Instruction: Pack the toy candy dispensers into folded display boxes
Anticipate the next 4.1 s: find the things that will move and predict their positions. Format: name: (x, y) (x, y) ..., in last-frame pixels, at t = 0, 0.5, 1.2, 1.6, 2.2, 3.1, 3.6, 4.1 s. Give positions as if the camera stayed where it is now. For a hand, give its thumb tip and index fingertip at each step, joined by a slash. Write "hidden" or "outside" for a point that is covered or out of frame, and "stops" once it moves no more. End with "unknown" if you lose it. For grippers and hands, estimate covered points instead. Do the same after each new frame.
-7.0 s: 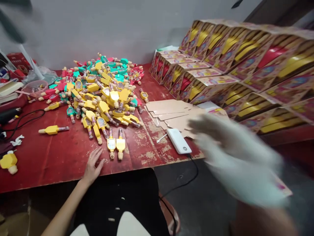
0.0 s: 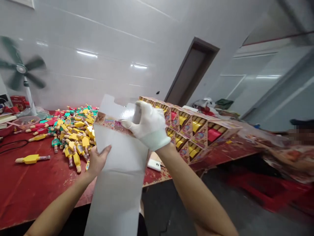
printed cardboard display box: (120, 164) (114, 180) (120, 187) (122, 183) (117, 191) (116, 187) (96, 140) (23, 146)
printed cardboard display box: hidden (126, 146) (126, 146) (126, 146) (126, 146) (126, 146) (126, 146) (127, 165)
left hand: (112, 145)/(108, 144) (101, 149)/(105, 142) (109, 160)/(114, 155) (103, 158)/(102, 153) (106, 179)/(110, 180) (108, 203)/(94, 175) (77, 167)/(58, 154) (59, 169)/(46, 161)
right hand: (120, 117)/(133, 107) (115, 159)/(120, 164) (114, 169)/(118, 173) unknown

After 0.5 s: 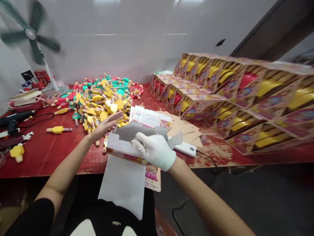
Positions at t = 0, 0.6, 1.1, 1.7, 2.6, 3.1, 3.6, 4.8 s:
printed cardboard display box: (130, 157) (136, 164) (139, 160) (133, 167) (133, 162) (112, 115) (47, 119) (47, 119)
printed cardboard display box: (150, 121) (150, 121) (150, 121) (150, 121) (150, 121) (150, 121) (147, 143) (146, 134)
left hand: (116, 126)/(122, 119) (124, 140)/(132, 134) (119, 136)/(118, 130) (120, 157)/(126, 159) (122, 176)/(110, 150) (86, 146)/(64, 131) (76, 142)/(64, 134) (136, 117)/(132, 114)
right hand: (133, 139)/(138, 144) (131, 148)/(136, 151) unknown

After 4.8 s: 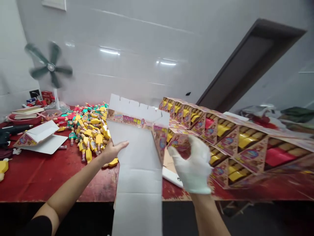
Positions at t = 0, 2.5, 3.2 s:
printed cardboard display box: (139, 157) (133, 183) (134, 187)
right hand: (168, 144)/(176, 133) (147, 164)/(147, 159) (143, 171)/(142, 165)

